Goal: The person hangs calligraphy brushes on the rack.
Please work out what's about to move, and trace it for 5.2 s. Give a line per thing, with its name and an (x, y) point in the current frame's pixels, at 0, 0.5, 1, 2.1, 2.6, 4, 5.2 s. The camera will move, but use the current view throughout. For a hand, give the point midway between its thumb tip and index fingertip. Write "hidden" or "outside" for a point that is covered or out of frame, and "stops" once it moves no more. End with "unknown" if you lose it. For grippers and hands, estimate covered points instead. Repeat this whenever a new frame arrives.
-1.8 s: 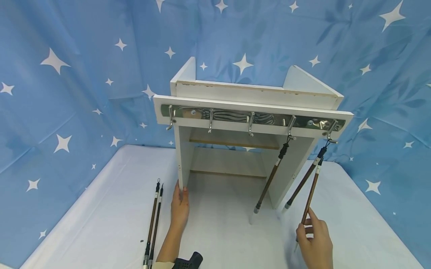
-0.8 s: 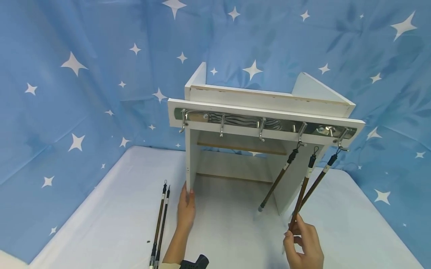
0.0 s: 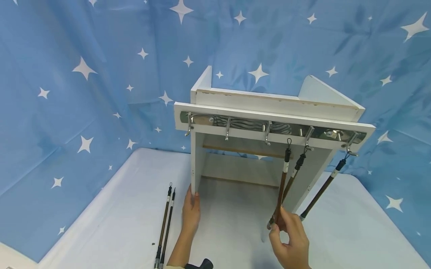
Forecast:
brown calligraphy brush: (281, 188) (271, 192) (269, 192) (269, 187) (271, 187) (264, 188) (258, 180)
right hand: (281, 217) (272, 219) (272, 218) (272, 217) (273, 216) (260, 219) (258, 236)

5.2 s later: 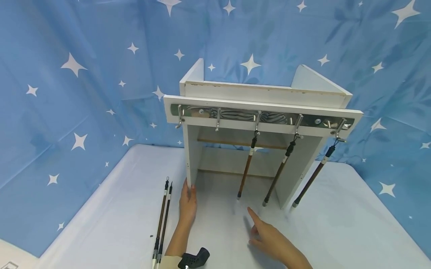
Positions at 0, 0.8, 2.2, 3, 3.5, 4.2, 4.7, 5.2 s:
brown calligraphy brush: (161, 220) (161, 220) (161, 220) (161, 220) (161, 220) (161, 220) (165, 218) (166, 206)
left hand: (193, 181) (193, 181) (194, 181) (193, 181) (194, 181) (177, 188) (170, 214) (172, 202)
right hand: (253, 226) (248, 225) (297, 198) (305, 196) (290, 199) (290, 199) unknown

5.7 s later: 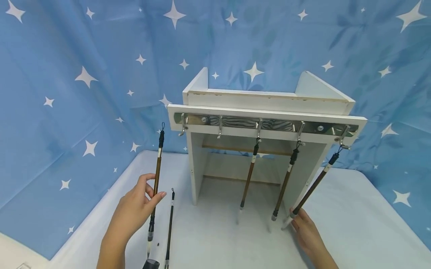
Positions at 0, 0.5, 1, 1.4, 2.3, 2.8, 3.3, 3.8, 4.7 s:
brown calligraphy brush: (156, 188) (158, 196) (163, 197) (163, 198) (165, 197) (168, 196) (177, 190) (182, 183) (185, 176)
left hand: (164, 185) (165, 200) (169, 202) (170, 201) (172, 200) (176, 197) (182, 193) (188, 189) (193, 197)

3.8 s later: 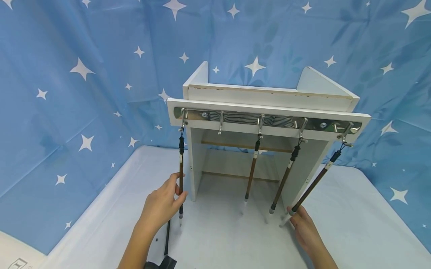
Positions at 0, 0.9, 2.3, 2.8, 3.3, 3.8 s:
brown calligraphy brush: (181, 179) (184, 173) stops
dark calligraphy brush: (168, 228) (168, 228) (169, 223) (172, 221) (170, 212) (174, 204)
left hand: (187, 186) (192, 194) (178, 215) (178, 222) (177, 211) (179, 201)

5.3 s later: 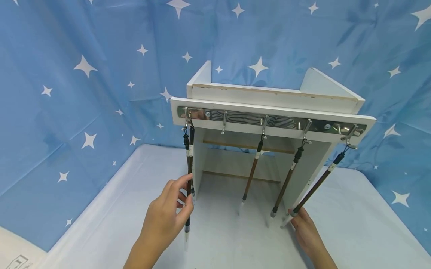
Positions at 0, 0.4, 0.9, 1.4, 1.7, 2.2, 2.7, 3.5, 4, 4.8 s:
dark calligraphy brush: (189, 181) (199, 185) (205, 188) (208, 187) (208, 186) (207, 186) (206, 185) (210, 186) (214, 187) (216, 188)
left hand: (192, 188) (202, 192) (207, 194) (209, 192) (210, 191) (210, 190) (208, 189) (213, 190) (216, 191) (218, 191)

